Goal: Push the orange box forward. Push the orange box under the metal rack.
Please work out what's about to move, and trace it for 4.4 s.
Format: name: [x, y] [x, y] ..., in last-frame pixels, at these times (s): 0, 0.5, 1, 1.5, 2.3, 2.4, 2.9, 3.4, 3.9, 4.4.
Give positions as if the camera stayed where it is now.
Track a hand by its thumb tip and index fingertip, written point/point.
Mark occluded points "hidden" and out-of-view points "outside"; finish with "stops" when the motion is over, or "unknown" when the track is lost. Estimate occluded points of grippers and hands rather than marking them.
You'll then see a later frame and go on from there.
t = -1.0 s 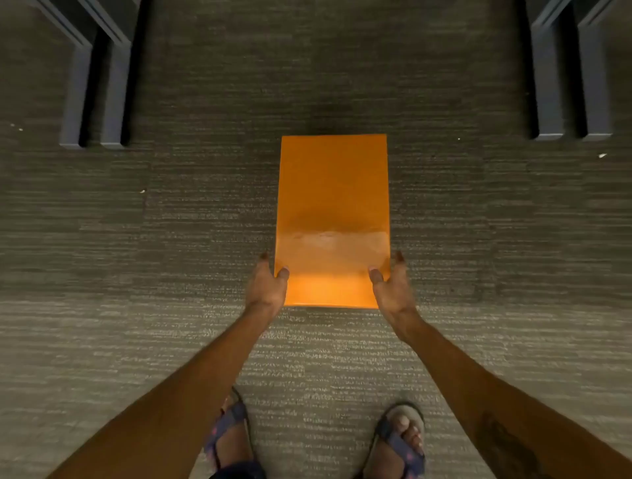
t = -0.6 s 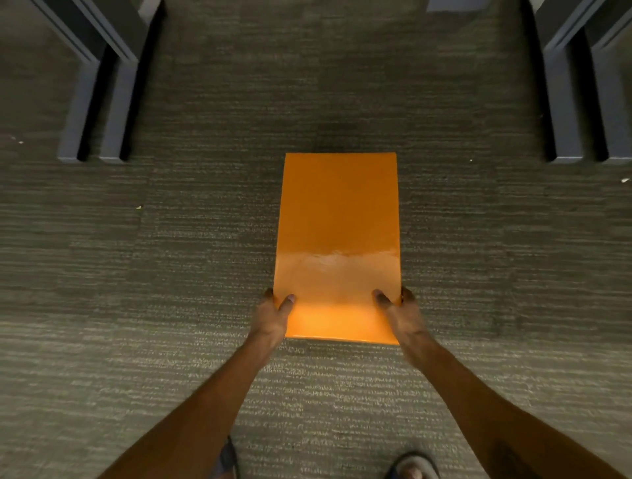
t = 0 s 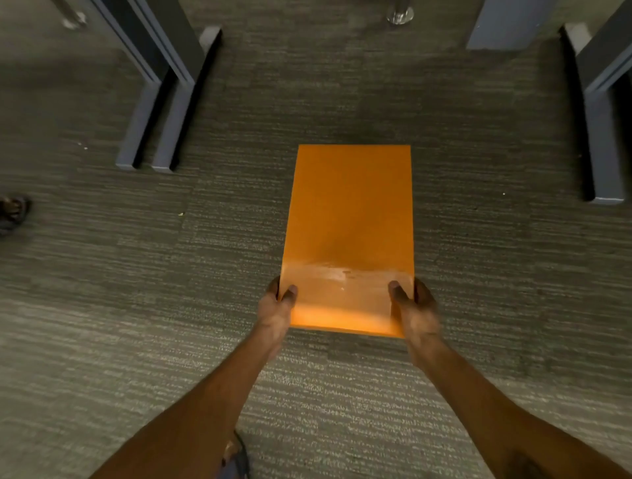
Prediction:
orange box: [351, 237] [294, 188] [267, 151] [261, 141] [257, 142] [257, 142] [257, 142] [247, 134] [225, 109] [197, 93]
left hand: [293, 285]/[291, 276] [241, 227]/[250, 224] [221, 185]/[229, 185] [217, 172]/[225, 176] [213, 176]/[196, 165] [211, 175]/[194, 164] [215, 172]/[199, 164] [211, 174]/[204, 172] [191, 142]/[187, 147] [164, 121]/[155, 123]
right hand: [393, 281]/[395, 276] [336, 220]/[342, 217] [303, 181]/[307, 183] [297, 170]/[301, 175] [291, 178]/[314, 162] [291, 180]/[314, 163] [291, 180]/[315, 167] [279, 177]/[284, 174] [260, 151]/[267, 148] [231, 128]/[237, 130]

